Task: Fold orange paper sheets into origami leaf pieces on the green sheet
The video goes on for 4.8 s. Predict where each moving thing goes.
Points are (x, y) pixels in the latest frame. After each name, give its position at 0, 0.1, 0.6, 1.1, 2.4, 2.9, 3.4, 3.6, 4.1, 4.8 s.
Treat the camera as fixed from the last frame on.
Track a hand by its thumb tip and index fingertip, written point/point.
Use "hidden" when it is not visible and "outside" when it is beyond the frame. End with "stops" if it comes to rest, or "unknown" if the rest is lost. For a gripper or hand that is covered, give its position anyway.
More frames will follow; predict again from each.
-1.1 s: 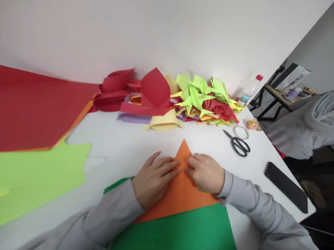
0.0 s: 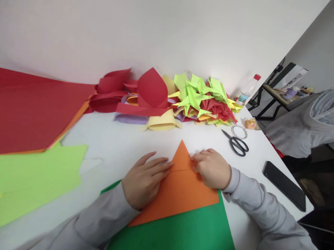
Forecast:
folded orange paper sheet: (179, 189) (179, 189) (179, 189) (179, 189) (175, 195) (170, 204) (170, 204) (172, 203) (175, 201) (176, 203)
left hand: (159, 173)/(172, 175) (158, 171)/(171, 175) (158, 173)/(166, 176) (169, 172)/(166, 163) (167, 173)/(168, 157) (177, 178)/(178, 174) (178, 177)/(175, 170) (177, 175)/(174, 172) (178, 179)/(174, 174) (179, 180)/(174, 177)

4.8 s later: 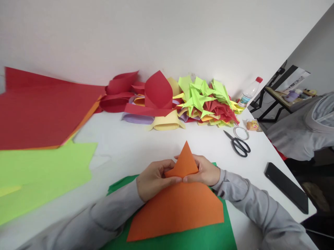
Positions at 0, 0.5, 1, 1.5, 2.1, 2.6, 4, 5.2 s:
folded orange paper sheet: (180, 200) (180, 199) (179, 198) (180, 198) (176, 198) (172, 196) (178, 194) (194, 198)
left hand: (183, 178)/(178, 175) (182, 175)/(171, 178) (180, 173)/(171, 178) (179, 170)/(167, 180) (183, 176)/(181, 171) (180, 172)/(181, 163) (178, 168)/(164, 179) (184, 174)/(173, 178)
right hand: (182, 185)/(174, 161) (185, 182)/(176, 159) (185, 182)/(176, 159) (184, 183)/(175, 159) (184, 181)/(174, 165) (186, 172)/(177, 157) (186, 169)/(187, 167) (183, 170)/(187, 177)

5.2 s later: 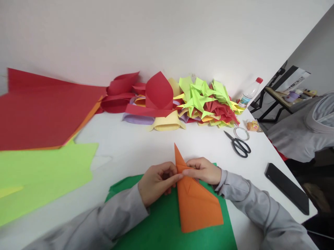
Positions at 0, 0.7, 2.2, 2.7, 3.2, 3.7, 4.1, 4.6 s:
folded orange paper sheet: (194, 199) (188, 188) (175, 170) (165, 159) (166, 160) (171, 174) (178, 184) (178, 185)
left hand: (185, 174)/(174, 178) (185, 176)/(174, 190) (182, 167)/(180, 164) (172, 159)/(170, 155) (173, 159)/(170, 156) (180, 170)/(178, 168) (185, 183)/(185, 178) (185, 182)/(186, 177)
right hand: (184, 170)/(187, 177) (187, 163)/(185, 167) (185, 162)/(182, 164) (186, 162)/(186, 164) (188, 162)/(188, 164) (179, 171)/(185, 178) (178, 170)/(184, 173) (180, 169)/(184, 171)

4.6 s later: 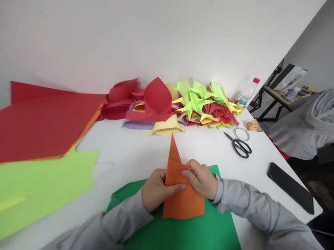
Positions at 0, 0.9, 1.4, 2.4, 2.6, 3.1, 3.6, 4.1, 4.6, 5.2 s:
folded orange paper sheet: (180, 189) (187, 195) (188, 194) (191, 181) (192, 178) (194, 171) (197, 165) (196, 166) (185, 167) (175, 160)
left hand: (187, 186)/(188, 181) (179, 167)/(183, 173) (179, 166)/(178, 178) (185, 174)/(178, 187) (186, 176)/(178, 187) (185, 178)/(177, 191) (185, 178)/(177, 190) (184, 176)/(174, 190) (186, 177)/(181, 181) (180, 168)/(175, 173)
right hand: (181, 173)/(185, 174) (181, 174)/(191, 175) (183, 172)/(190, 173) (190, 161)/(195, 165) (191, 160)/(196, 163) (195, 153)/(200, 158) (200, 147)/(204, 154) (199, 149)/(202, 154) (195, 159)/(191, 158) (193, 158)/(197, 170)

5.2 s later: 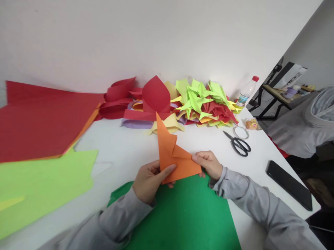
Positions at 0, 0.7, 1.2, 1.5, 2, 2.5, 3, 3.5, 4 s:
folded orange paper sheet: (174, 158) (178, 162) (178, 185) (175, 176) (171, 167) (170, 166) (180, 207) (184, 218) (178, 219)
left hand: (179, 166)/(174, 172) (181, 169)/(177, 175) (178, 168)/(175, 172) (174, 162)/(172, 165) (170, 161)/(165, 156) (170, 162)/(165, 157) (185, 184)/(184, 187) (190, 187)/(186, 198) (189, 185)/(178, 198)
right hand: (192, 156)/(196, 168) (192, 158)/(197, 169) (186, 176)/(195, 180) (194, 167)/(195, 174) (191, 161)/(198, 161) (191, 161)/(199, 161) (189, 173)/(193, 177) (179, 173)/(191, 180) (184, 162)/(192, 176)

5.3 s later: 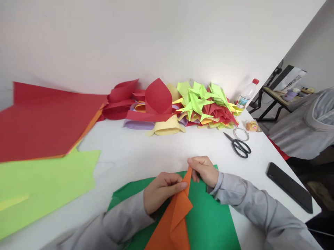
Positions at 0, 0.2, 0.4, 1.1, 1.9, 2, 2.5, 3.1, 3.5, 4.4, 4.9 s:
folded orange paper sheet: (175, 219) (177, 218) (181, 217) (189, 202) (201, 198) (198, 199) (199, 197) (209, 194) stops
left hand: (190, 184)/(180, 196) (190, 180)/(181, 192) (191, 179)/(190, 184) (180, 167)/(178, 176) (179, 167)/(180, 174) (182, 172)/(183, 174) (179, 166)/(177, 173) (174, 162)/(170, 162) (170, 158)/(169, 160) (171, 162)/(171, 163) (170, 161)/(171, 162)
right hand: (190, 156)/(193, 175) (189, 160)/(193, 179) (183, 168)/(191, 182) (180, 179)/(193, 185) (185, 176)/(197, 179) (184, 176)/(197, 180) (185, 183)/(197, 181) (191, 185)/(204, 177) stops

